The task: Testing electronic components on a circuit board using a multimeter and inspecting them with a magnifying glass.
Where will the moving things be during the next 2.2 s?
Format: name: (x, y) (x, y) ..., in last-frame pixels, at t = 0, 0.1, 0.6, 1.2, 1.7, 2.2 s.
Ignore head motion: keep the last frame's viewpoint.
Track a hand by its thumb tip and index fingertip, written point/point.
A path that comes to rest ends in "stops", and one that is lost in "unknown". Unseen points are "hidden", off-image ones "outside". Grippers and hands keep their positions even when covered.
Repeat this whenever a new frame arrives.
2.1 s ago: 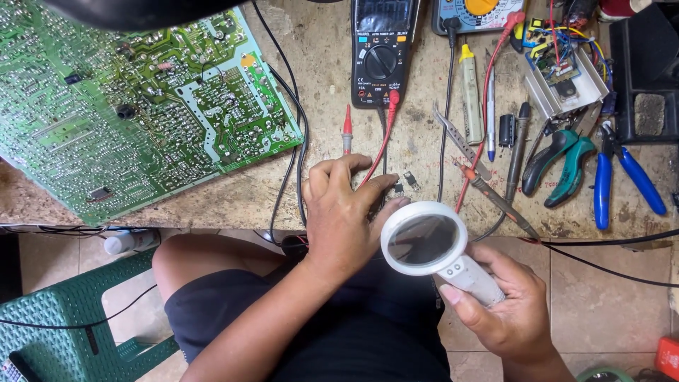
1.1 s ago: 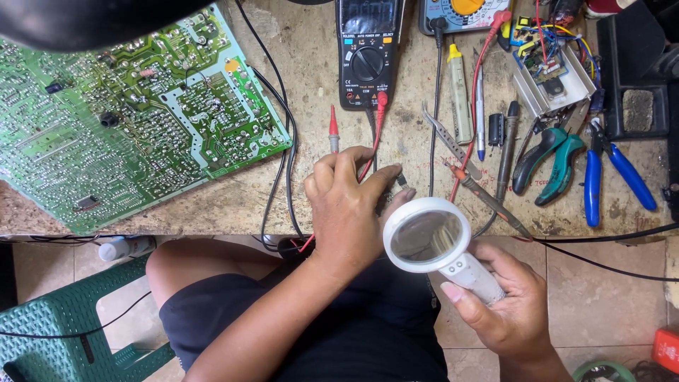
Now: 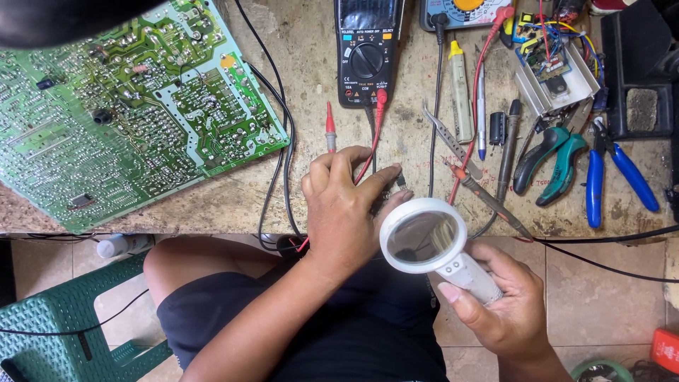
white magnifying glass: (439, 253) (438, 252) (508, 190) (486, 134) stops
left hand: (409, 195)/(395, 169) (409, 198)/(396, 166) (376, 344)/(383, 335) outside (320, 239)/(317, 223) (325, 190)/(317, 192)
right hand: (446, 288)/(453, 258) (448, 287)/(454, 255) (496, 223)/(523, 192) (444, 252)/(470, 245) (359, 302)/(364, 278) (381, 315)/(384, 287)

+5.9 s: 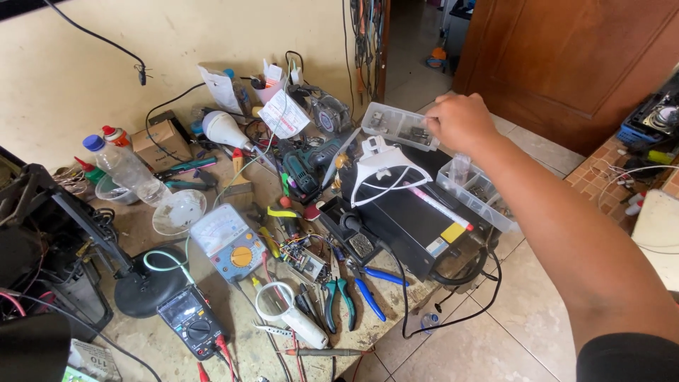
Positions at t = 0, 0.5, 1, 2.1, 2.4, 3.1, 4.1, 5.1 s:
clear two-compartment parts box: (401, 126) (412, 132) (407, 125) outside outside outside outside (412, 126)
right hand: (434, 119)/(441, 132) (445, 126)/(448, 135) (433, 116)/(433, 123) outside outside outside outside (411, 133)/(428, 119)

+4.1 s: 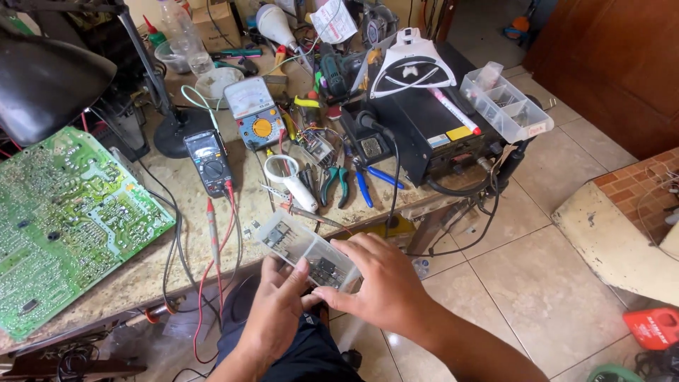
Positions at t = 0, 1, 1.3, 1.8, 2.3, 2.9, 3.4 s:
clear two-compartment parts box: (308, 253) (453, 35) (442, 40) (447, 41) (447, 41) hidden hidden
clear three-compartment parts box: (506, 105) (506, 105) (506, 105) (509, 106) (496, 171) (348, 276) (327, 308)
left hand: (304, 262)/(300, 246) (261, 237)/(240, 224) (263, 240)/(245, 227) (265, 244)/(251, 234) (254, 234)/(240, 225) (310, 256)/(311, 233) (299, 294)/(298, 282)
right hand: (320, 289)/(334, 240) (450, 39)/(473, 32) (441, 37)/(472, 26) (503, 122)/(531, 112) (495, 214)/(537, 169) (375, 317)/(381, 262) (350, 342)/(349, 287)

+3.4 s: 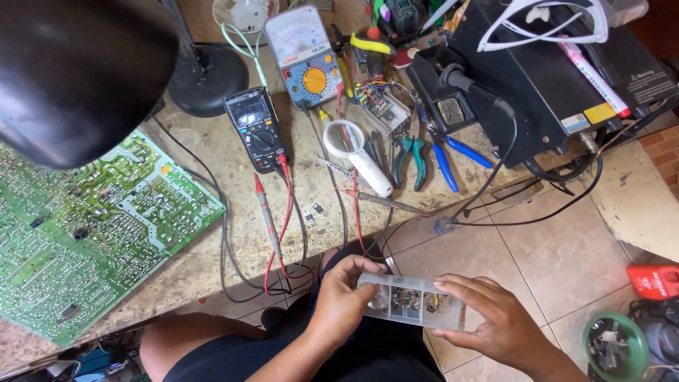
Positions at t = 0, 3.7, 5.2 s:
clear three-compartment parts box: (411, 301) (386, 222) hidden
right hand: (437, 337)/(438, 283) (394, 229)/(397, 230) (643, 6)/outside

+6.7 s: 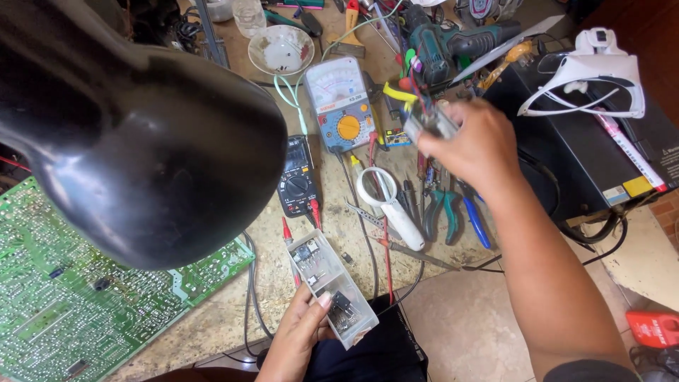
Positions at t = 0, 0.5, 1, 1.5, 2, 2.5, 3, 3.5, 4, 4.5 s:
clear two-compartment parts box: (332, 289) (331, 297) (332, 299) (332, 299) (343, 295) (354, 291) (367, 285) (364, 288) stops
small circuit module with aluminium heatsink: (430, 122) (396, 104) stops
small black transistor: hidden hidden hidden (438, 193) (440, 198) (444, 199) (391, 254) (363, 264) stops
left hand: (328, 295)/(333, 269) (326, 303)/(330, 277) (328, 306)/(331, 277) (327, 304)/(333, 280) (339, 302)/(345, 275) (350, 297)/(359, 280) (361, 295)/(370, 269) (356, 299)/(368, 276) stops
right hand: (418, 136)/(438, 132) (421, 140)/(432, 126) (437, 213)/(444, 209) (433, 207)/(441, 187) (443, 205)/(443, 191) (446, 206)/(445, 199) (399, 262)/(396, 251) (416, 235)/(414, 220) (433, 207)/(427, 186) (428, 205)/(425, 198)

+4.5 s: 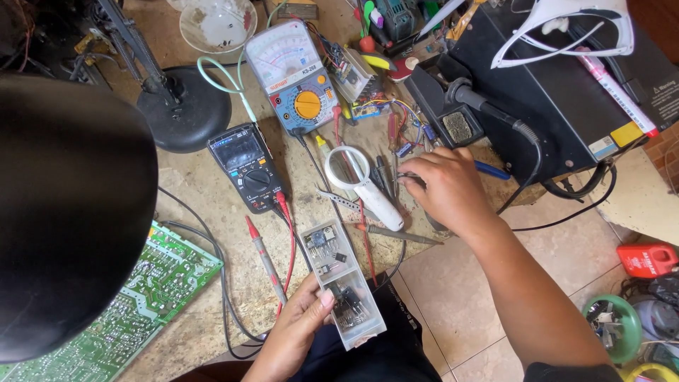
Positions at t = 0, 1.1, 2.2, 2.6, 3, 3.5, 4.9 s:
small black transistor: (401, 176) hidden (346, 262) stops
right hand: (406, 180)/(402, 173) (408, 181)/(410, 151) (352, 265)/(344, 250) (411, 133)/(411, 127) (410, 137)/(414, 131) (427, 139)/(427, 136) (424, 159)/(429, 145)

